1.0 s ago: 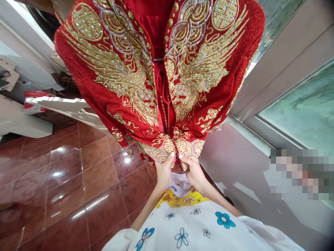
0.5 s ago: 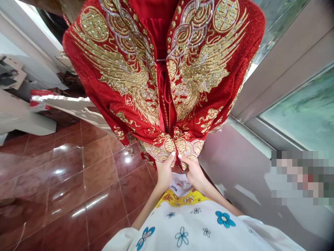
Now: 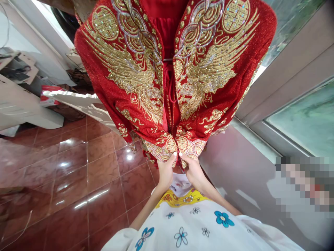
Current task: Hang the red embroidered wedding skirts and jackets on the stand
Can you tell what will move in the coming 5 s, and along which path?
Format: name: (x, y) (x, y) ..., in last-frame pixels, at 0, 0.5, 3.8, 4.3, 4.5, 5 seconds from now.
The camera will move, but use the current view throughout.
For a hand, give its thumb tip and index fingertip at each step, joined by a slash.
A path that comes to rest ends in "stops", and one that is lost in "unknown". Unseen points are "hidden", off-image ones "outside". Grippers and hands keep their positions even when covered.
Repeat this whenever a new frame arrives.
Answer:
red jacket with gold embroidery: (170, 87) (171, 89) (171, 100) (171, 96) (173, 96) (171, 92)
left hand: (175, 153)/(168, 144) (173, 153)/(169, 151) (171, 145)/(171, 147) (101, 28)/(96, 21) (94, 21)/(99, 50) (103, 14)/(108, 23)
right hand: (179, 154)/(183, 147) (183, 154)/(179, 161) (167, 45)/(163, 55) (257, 10)/(246, 26) outside/(244, 31) (166, 24)/(177, 57)

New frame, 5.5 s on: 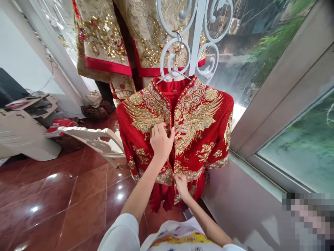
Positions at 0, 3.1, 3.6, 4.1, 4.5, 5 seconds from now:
red pleated embroidered skirt: (167, 197) (167, 197) (167, 197) (167, 197) (157, 165) (176, 154)

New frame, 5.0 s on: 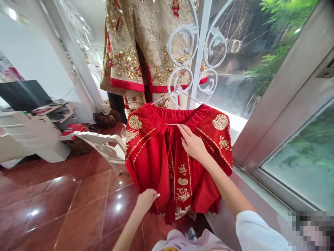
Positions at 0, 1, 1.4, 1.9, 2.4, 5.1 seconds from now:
red pleated embroidered skirt: (177, 160) (177, 155) (176, 157) (175, 158) (173, 159) (172, 175)
left hand: (158, 191)/(157, 197) (175, 159)/(178, 152) (170, 151)/(170, 149) (160, 151)/(159, 148) (133, 123)/(133, 118) unknown
right hand: (184, 139)/(176, 126) (179, 156)/(176, 155) (175, 150)/(173, 153) (187, 169)/(185, 174) (206, 131)/(211, 118) (227, 112)/(216, 119)

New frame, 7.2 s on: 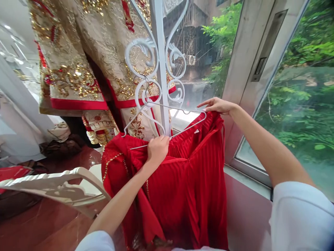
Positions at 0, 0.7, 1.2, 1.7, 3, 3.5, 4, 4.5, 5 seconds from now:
red pleated embroidered skirt: (172, 185) (164, 178) (166, 186) hidden (162, 174) (158, 171) (160, 172) (157, 169) (156, 171)
white notched wire hanger: (159, 124) (149, 124) (149, 123) (148, 124) (149, 121) stops
left hand: (168, 140)/(166, 143) (166, 139)/(165, 140) (101, 146)/(104, 152) unknown
right hand: (201, 111)/(196, 108) (183, 121)/(181, 122) (161, 109)/(157, 106) (159, 112)/(152, 108) (191, 162)/(198, 173) (171, 187)/(171, 187) (171, 185)/(171, 191) (166, 189)/(167, 194) (162, 182)/(164, 188)

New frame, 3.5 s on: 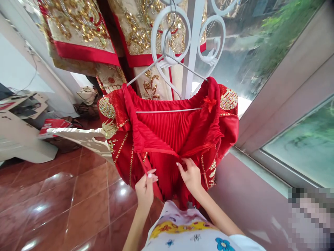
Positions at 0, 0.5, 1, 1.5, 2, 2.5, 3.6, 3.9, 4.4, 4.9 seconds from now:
left hand: (151, 175)/(156, 175) (176, 163)/(175, 160) (175, 168)/(175, 163) (171, 167)/(175, 166) (169, 165)/(172, 167) (162, 151)/(161, 148) (163, 153)/(161, 153) (164, 156)/(159, 154) (65, 191)/(77, 182) (170, 156)/(170, 164)
right hand: (181, 164)/(180, 163) (181, 161)/(180, 167) (175, 164)/(176, 169) (174, 158)/(174, 164) (168, 139)/(167, 149) (180, 148)/(180, 153) (166, 167)/(164, 173) (167, 167)/(166, 174) (170, 166)/(173, 177) (171, 161)/(171, 169)

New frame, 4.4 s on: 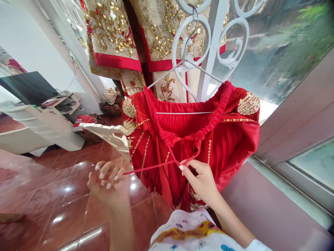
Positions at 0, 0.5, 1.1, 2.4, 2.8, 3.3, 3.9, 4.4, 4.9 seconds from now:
red pleated embroidered skirt: (187, 146) (186, 149) (184, 153) (184, 151) (185, 148) (184, 148) (186, 149) (186, 150) (186, 145)
left hand: (94, 175)/(102, 169) (182, 156)/(181, 164) (141, 127)/(139, 129) (158, 125)/(161, 125) (181, 112)/(179, 111) (186, 125)/(187, 125) (178, 122)/(175, 123) (178, 120)/(173, 121) (177, 111)/(171, 114)
right hand: (181, 166)/(183, 177) (183, 162)/(182, 169) (218, 128)/(214, 130) (202, 135)/(197, 138) (192, 118)/(185, 114) (191, 120)/(185, 121) (203, 121)/(204, 121) (207, 130)/(216, 136) (238, 104)/(239, 109)

